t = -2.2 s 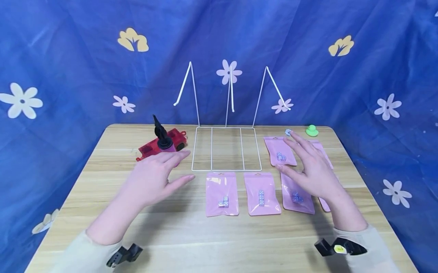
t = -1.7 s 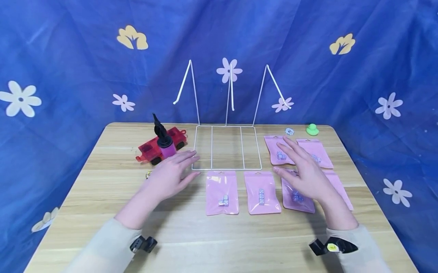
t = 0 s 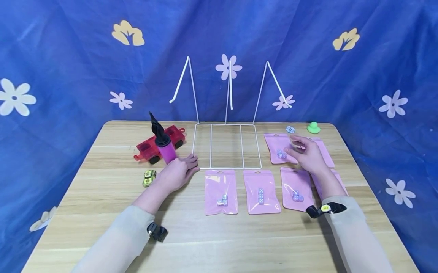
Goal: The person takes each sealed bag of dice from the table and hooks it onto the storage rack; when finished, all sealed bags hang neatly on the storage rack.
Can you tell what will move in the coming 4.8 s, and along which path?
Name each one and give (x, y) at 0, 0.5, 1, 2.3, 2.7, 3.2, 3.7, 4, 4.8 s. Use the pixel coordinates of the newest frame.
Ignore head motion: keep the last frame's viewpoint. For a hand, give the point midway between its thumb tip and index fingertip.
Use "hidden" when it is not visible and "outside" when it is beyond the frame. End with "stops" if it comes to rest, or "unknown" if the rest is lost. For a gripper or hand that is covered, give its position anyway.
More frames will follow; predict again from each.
pink sealed bag of dice: (280, 149) (279, 149) (279, 148) (285, 143) (291, 138) (302, 133) (322, 128) (328, 127) (295, 132)
right hand: (277, 143) (278, 145) (277, 148) (284, 145) (290, 141) (301, 138) (321, 135) (326, 134) (296, 139)

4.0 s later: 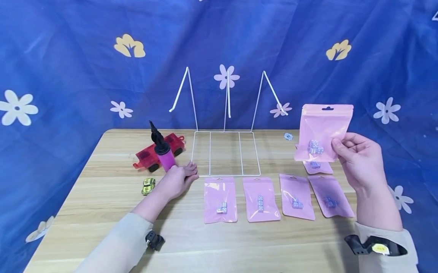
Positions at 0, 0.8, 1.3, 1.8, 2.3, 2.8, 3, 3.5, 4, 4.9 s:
pink sealed bag of dice: (322, 133) (291, 138) (283, 137) (280, 132) (276, 124) (273, 114) (270, 111) (269, 108) (268, 104) (268, 103)
right hand: (322, 140) (293, 145) (284, 142) (281, 138) (275, 130) (271, 120) (270, 116) (268, 113) (266, 109) (302, 129)

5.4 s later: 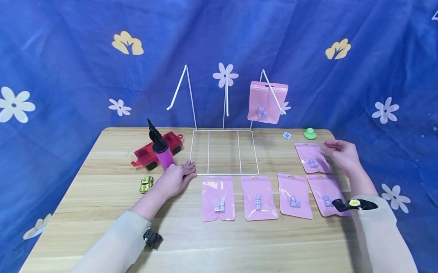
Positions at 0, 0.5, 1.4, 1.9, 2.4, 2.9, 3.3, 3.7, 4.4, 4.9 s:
pink sealed bag of dice: (312, 159) (312, 158) (309, 158) (311, 157) (317, 145) (326, 131) (335, 124) (336, 118) (286, 126) (249, 137)
right hand: (313, 145) (315, 155) (309, 157) (312, 154) (316, 147) (325, 135) (336, 128) (340, 124) (293, 133) (255, 142)

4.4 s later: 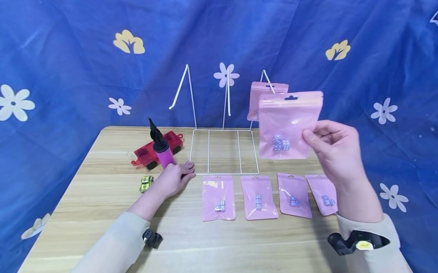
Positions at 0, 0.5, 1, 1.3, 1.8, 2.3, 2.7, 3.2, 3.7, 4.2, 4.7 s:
pink sealed bag of dice: (288, 126) (252, 137) (235, 138) (231, 137) (230, 136) (228, 131) (227, 121) (227, 111) (227, 108) stops
right hand: (295, 132) (257, 142) (239, 144) (236, 143) (232, 141) (230, 136) (228, 126) (227, 115) (227, 111) (238, 116) (264, 138)

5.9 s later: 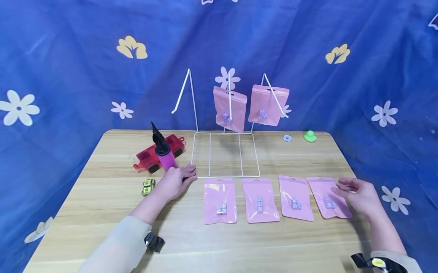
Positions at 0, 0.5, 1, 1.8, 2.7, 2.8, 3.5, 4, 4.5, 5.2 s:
pink sealed bag of dice: (329, 198) (327, 197) (329, 196) (339, 173) (296, 162) (290, 160) (230, 150) (192, 149) (176, 142) (175, 137)
right hand: (325, 185) (327, 192) (329, 193) (340, 173) (295, 161) (289, 159) (234, 152) (199, 149) (180, 141) (177, 137)

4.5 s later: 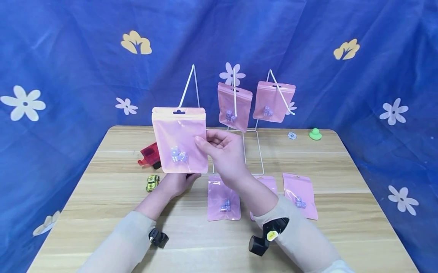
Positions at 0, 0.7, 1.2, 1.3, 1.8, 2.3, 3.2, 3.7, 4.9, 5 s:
pink sealed bag of dice: (181, 140) (179, 135) (183, 131) (184, 129) (188, 119) (188, 111) (188, 104) stops
left hand: (188, 167) (186, 178) (189, 173) stops
right hand: (185, 139) (181, 134) (184, 129) (185, 128) (188, 119) (188, 110) (190, 103) (202, 111) (286, 164) (291, 167)

